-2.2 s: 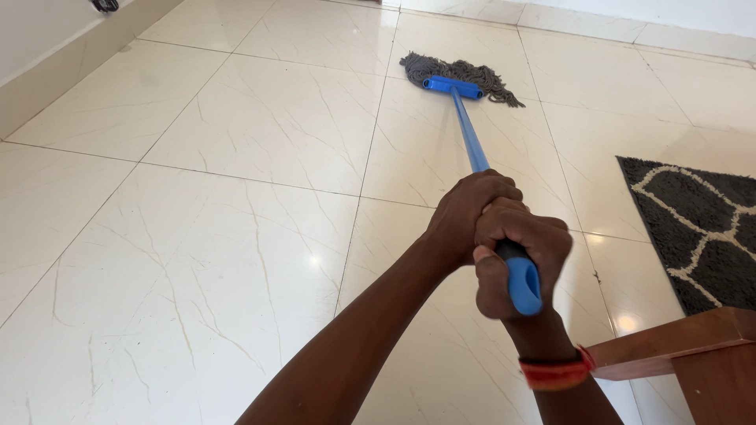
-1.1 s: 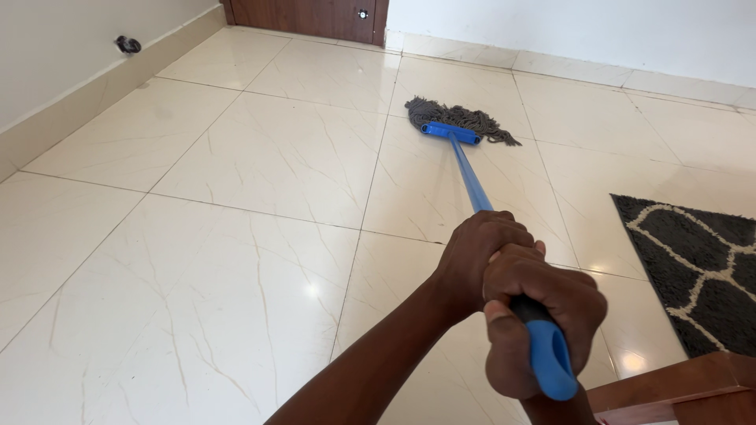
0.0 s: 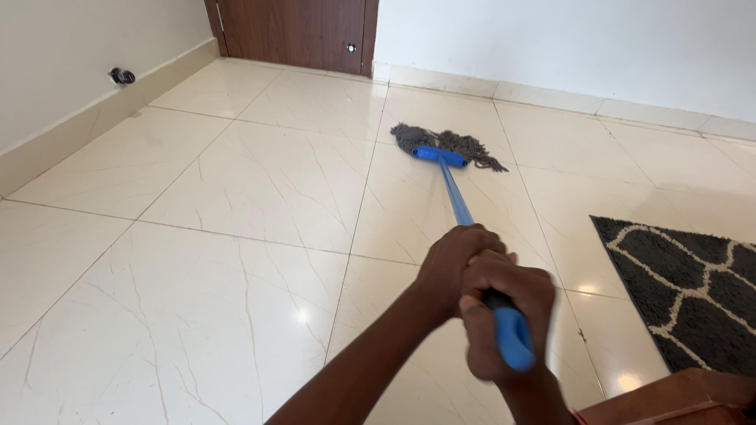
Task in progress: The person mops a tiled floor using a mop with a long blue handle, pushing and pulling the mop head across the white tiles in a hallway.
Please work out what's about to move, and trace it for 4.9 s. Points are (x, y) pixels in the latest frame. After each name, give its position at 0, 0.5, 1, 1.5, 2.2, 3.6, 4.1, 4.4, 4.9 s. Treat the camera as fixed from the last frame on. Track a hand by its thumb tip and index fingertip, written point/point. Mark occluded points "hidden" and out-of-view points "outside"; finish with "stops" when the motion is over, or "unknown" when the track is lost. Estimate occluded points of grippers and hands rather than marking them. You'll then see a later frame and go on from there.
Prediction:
blue-handled mop with gray strings: (457, 202) (458, 198) (461, 194) (466, 197) (472, 195) (465, 195) stops
left hand: (514, 265)/(497, 254) (511, 258)/(493, 253) (512, 260)/(497, 253) (516, 259)/(501, 250) (537, 267)/(516, 249) (522, 258)/(506, 252) (516, 262)/(499, 249) (532, 263)/(495, 270) (519, 262)/(495, 266)
right hand: (471, 300)/(483, 306) (462, 299)/(476, 301) (472, 293)/(483, 297) (479, 293)/(492, 300) (498, 300)/(513, 308) (479, 288)/(494, 295) (467, 290)/(485, 299) (567, 364)/(509, 324) (506, 320)/(496, 312)

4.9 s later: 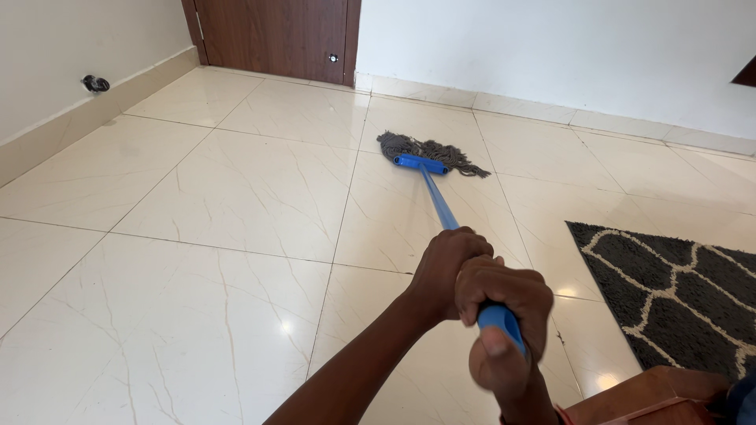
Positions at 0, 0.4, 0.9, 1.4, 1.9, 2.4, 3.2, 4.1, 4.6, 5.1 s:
blue-handled mop with gray strings: (442, 208) (442, 206) (450, 208) (449, 205) (437, 205) (441, 204) (427, 210) (440, 203) (431, 199) (425, 163)
left hand: (500, 270)/(477, 275) (494, 276)/(472, 273) (501, 308)/(490, 287) (501, 287)/(497, 264) (476, 275)/(465, 259) (501, 278)/(476, 263) (460, 283)/(444, 276) (510, 261)/(496, 259) (473, 256)/(469, 228) (472, 229)/(448, 227)
right hand: (495, 333)/(482, 323) (491, 328)/(473, 316) (530, 346)/(510, 333) (512, 310)/(496, 312) (440, 309)/(454, 305) (485, 300)/(482, 301) (424, 313)/(444, 307) (485, 317)/(496, 320) (449, 273)/(461, 279) (447, 240)/(461, 245)

